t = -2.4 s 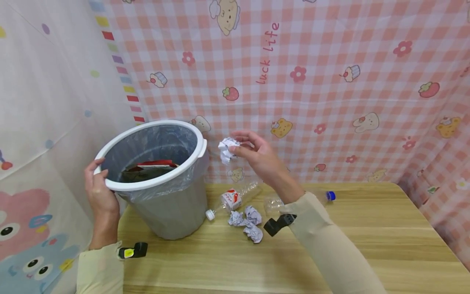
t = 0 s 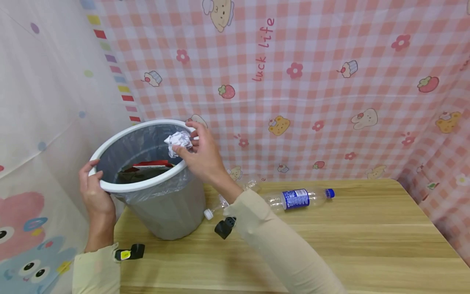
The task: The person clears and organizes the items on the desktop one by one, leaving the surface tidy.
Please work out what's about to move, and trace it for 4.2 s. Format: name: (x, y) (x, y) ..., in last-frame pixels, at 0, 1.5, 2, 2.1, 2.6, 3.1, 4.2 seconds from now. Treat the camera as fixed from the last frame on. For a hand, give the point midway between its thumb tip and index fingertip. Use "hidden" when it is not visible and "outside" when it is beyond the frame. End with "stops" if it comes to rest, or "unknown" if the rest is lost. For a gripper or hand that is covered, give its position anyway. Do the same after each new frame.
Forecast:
right hand: (181, 135) (194, 139) (213, 147) (215, 150) (234, 169) (241, 204) (247, 224)

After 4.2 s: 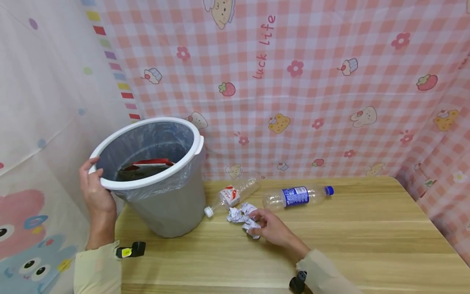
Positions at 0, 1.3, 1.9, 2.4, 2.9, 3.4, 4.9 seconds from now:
crumpled white paper ball: (252, 228) (253, 228) (254, 228) (255, 226) (254, 223) (258, 221) (257, 212)
right hand: (247, 221) (251, 222) (251, 222) (252, 220) (252, 217) (255, 216) (255, 208)

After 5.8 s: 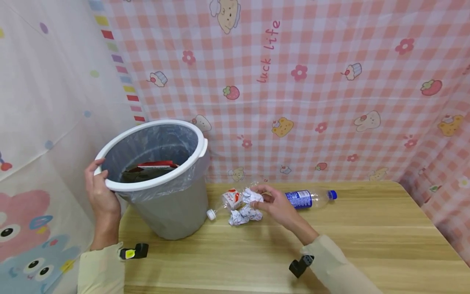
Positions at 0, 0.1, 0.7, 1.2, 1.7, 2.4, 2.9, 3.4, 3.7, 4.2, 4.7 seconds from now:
crumpled white paper ball: (252, 198) (252, 196) (247, 187) (243, 179) (239, 171) (231, 164) (222, 157) (213, 148) (207, 145) (194, 139) (177, 140)
right hand: (249, 196) (248, 194) (244, 185) (241, 178) (238, 171) (229, 164) (220, 157) (211, 149) (207, 145) (193, 138) (177, 140)

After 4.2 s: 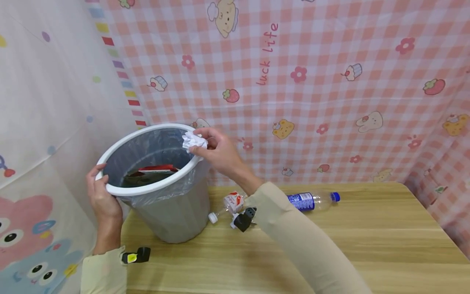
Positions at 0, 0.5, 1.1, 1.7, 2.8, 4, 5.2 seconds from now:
crumpled white paper ball: (194, 142) (177, 143) (175, 145) (177, 147) hidden (184, 161) (184, 161)
right hand: (193, 142) (177, 143) (175, 141) (176, 141) (176, 138) (187, 148) (226, 173)

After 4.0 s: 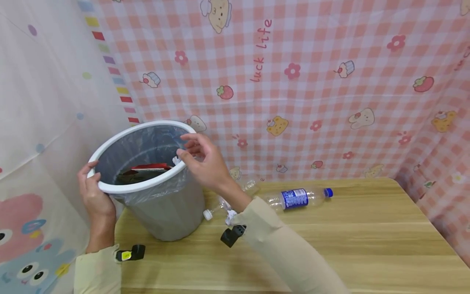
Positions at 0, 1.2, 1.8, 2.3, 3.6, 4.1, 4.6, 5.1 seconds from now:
right hand: (181, 145) (221, 170) (236, 193) (241, 198) (243, 208) stops

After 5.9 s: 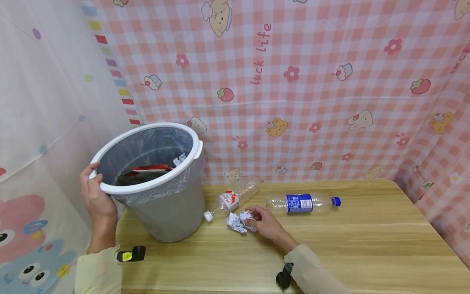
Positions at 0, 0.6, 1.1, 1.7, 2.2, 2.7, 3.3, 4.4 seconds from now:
crumpled white paper ball: (248, 219) (248, 217) (247, 216) (247, 213) (246, 205) (245, 193) (241, 180) (238, 165)
right hand: (243, 212) (243, 211) (243, 210) (242, 207) (242, 200) (242, 189) (239, 178) (236, 165)

